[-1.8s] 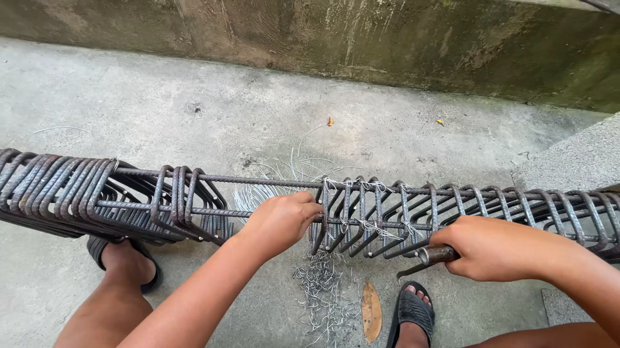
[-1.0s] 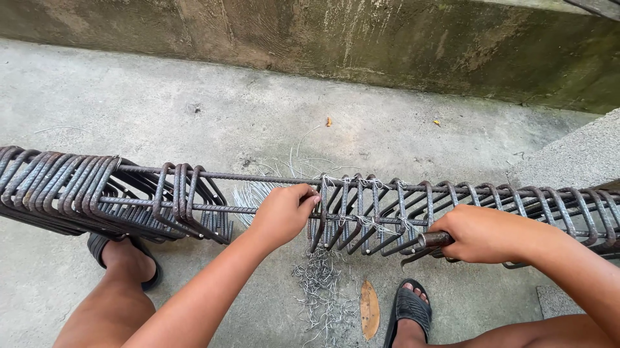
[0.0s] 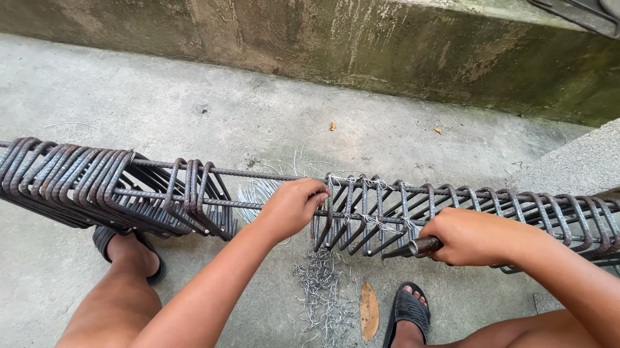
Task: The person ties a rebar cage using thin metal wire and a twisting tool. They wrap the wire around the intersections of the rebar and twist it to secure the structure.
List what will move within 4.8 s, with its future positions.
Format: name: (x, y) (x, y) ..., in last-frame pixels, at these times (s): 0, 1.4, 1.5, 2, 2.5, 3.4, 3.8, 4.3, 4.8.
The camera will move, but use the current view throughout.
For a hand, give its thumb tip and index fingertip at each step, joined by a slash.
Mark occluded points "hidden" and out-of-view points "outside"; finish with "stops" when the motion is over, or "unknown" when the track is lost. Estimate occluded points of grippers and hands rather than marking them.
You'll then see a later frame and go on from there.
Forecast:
T-handled metal hook twisting tool: (422, 247) (411, 285) (409, 283) (402, 285) (389, 288) (391, 209) (338, 154) (302, 119) (308, 138)
left hand: (322, 196)/(325, 196) (319, 183)/(319, 191) (318, 182)/(318, 192) (318, 184)/(318, 193) (320, 185)/(321, 193) (322, 191)/(321, 196) stops
right hand: (442, 255)/(437, 257) outside (423, 347)/outside (410, 343)/outside (397, 337)/(403, 347) (408, 215)/(442, 241) (332, 144)/(360, 151) (281, 101)/(296, 96) (288, 120)/(303, 111)

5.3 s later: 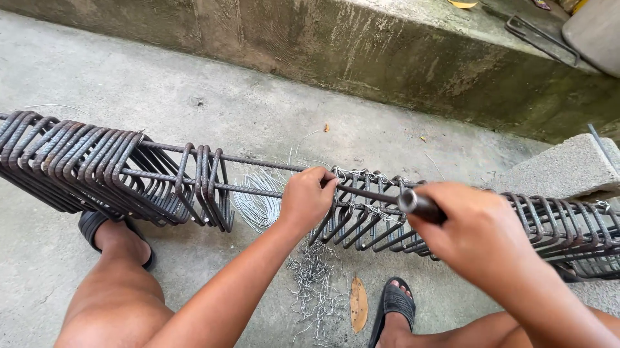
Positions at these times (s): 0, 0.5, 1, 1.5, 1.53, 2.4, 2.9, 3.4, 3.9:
T-handled metal hook twisting tool: (389, 199) (373, 271) (418, 239) (436, 190) (435, 187) (398, 149) (374, 129) (322, 127) (273, 151)
left hand: (333, 182)/(331, 183) (333, 184)/(332, 185) (333, 187)/(331, 191) (335, 188)/(333, 192) (335, 189)/(333, 192) (338, 195)/(338, 194) (339, 194)/(337, 196) (340, 200)/(339, 201) (342, 205)/(337, 206)
right hand: (410, 211)/(414, 210) (387, 333)/(380, 276) (440, 276)/(418, 237) (478, 198)/(475, 192) (476, 193)/(478, 187) (415, 110)/(419, 117) (382, 83)/(379, 95) (312, 80)/(309, 90) (235, 117)/(242, 127)

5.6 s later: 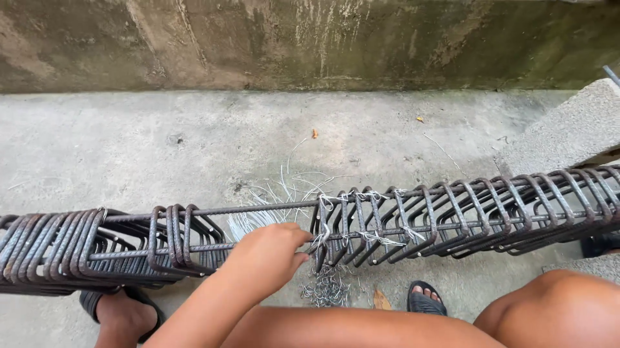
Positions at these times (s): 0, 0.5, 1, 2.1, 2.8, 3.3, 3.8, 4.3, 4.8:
T-handled metal hook twisting tool: hidden hidden (342, 305) (341, 307) (349, 293) (360, 274) (355, 226) (363, 220) (353, 231)
left hand: (301, 255)/(303, 239) (317, 238)/(313, 239) (315, 235)/(315, 238) (315, 233)/(310, 237) (320, 235)/(315, 235) (311, 236)/(308, 232) (316, 236)/(322, 233) stops

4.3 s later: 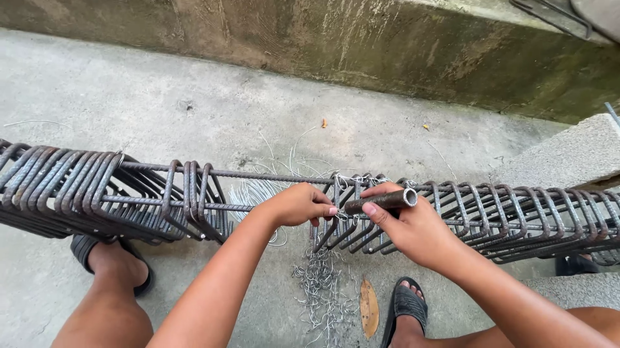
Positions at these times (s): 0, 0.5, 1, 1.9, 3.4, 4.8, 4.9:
T-handled metal hook twisting tool: (380, 202) (367, 212) (378, 224) (381, 217) (377, 208) (384, 204) (388, 202)
right hand: (367, 209)/(362, 201) (357, 218)/(351, 206) (369, 231)/(365, 213) (372, 221)/(369, 212) (366, 216)/(371, 215) (373, 215)/(373, 208) (379, 212)/(376, 207)

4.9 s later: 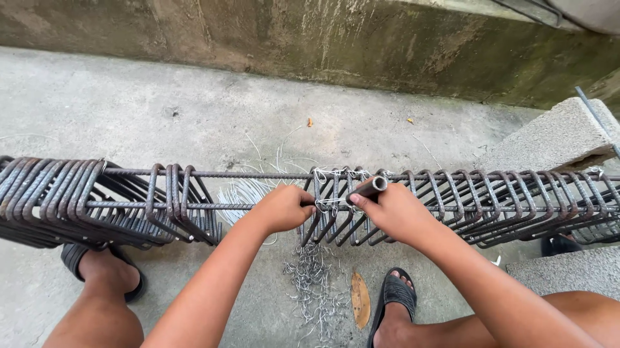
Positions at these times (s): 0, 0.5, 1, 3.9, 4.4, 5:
T-handled metal hook twisting tool: (367, 189) (445, 163) (336, 192) (485, 191) (434, 179) (400, 170)
thin silver tie wire: (330, 204) (330, 205) (314, 206) (334, 201) (334, 201) hidden
thin silver tie wire: hidden hidden hidden (288, 293) (370, 223) (374, 187)
left hand: (310, 210)/(315, 209) (322, 206)/(307, 215) (316, 227)/(301, 217) (261, 300)/(260, 307) (298, 238)/(311, 244) (335, 170)/(322, 176)
right hand: (359, 200)/(356, 195) (425, 172)/(420, 171) (325, 200)/(326, 192) (476, 199)/(463, 181) (414, 206)/(402, 187) (389, 197)/(377, 181)

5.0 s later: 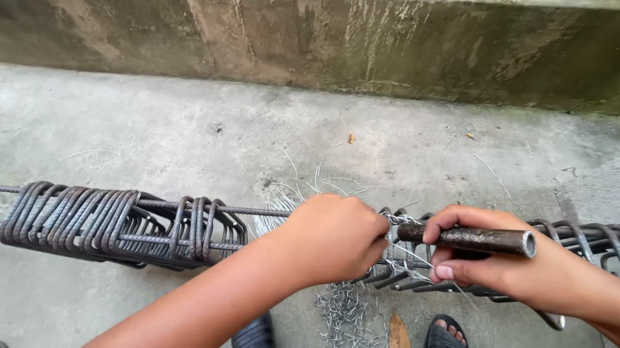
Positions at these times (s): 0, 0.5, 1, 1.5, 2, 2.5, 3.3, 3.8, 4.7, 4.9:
T-handled metal hook twisting tool: (465, 239) (457, 253) (464, 251) (473, 254) (486, 256) (477, 251) (490, 264) (478, 260) (515, 257) (553, 270)
thin silver tie wire: (426, 264) (440, 295) (431, 285) (438, 289) (438, 295) (422, 234) (437, 249) (430, 246) (441, 209) (445, 246)
left hand: (375, 241)/(358, 243) (390, 276)/(377, 275) (406, 284)/(399, 289) (422, 285)/(414, 301) (418, 260)/(409, 272) (407, 220)/(402, 199) (416, 228)/(431, 223) (404, 234)/(423, 229) (427, 225)/(452, 251) (442, 263)/(440, 309)
right hand: (446, 274)/(431, 248) (436, 289)/(421, 264) (446, 290)/(424, 255) (450, 290)/(431, 256) (455, 280)/(446, 256) (441, 269)/(424, 223) (449, 269)/(434, 233) (441, 275)/(428, 241) (469, 258)/(465, 219) (492, 276)/(498, 231)

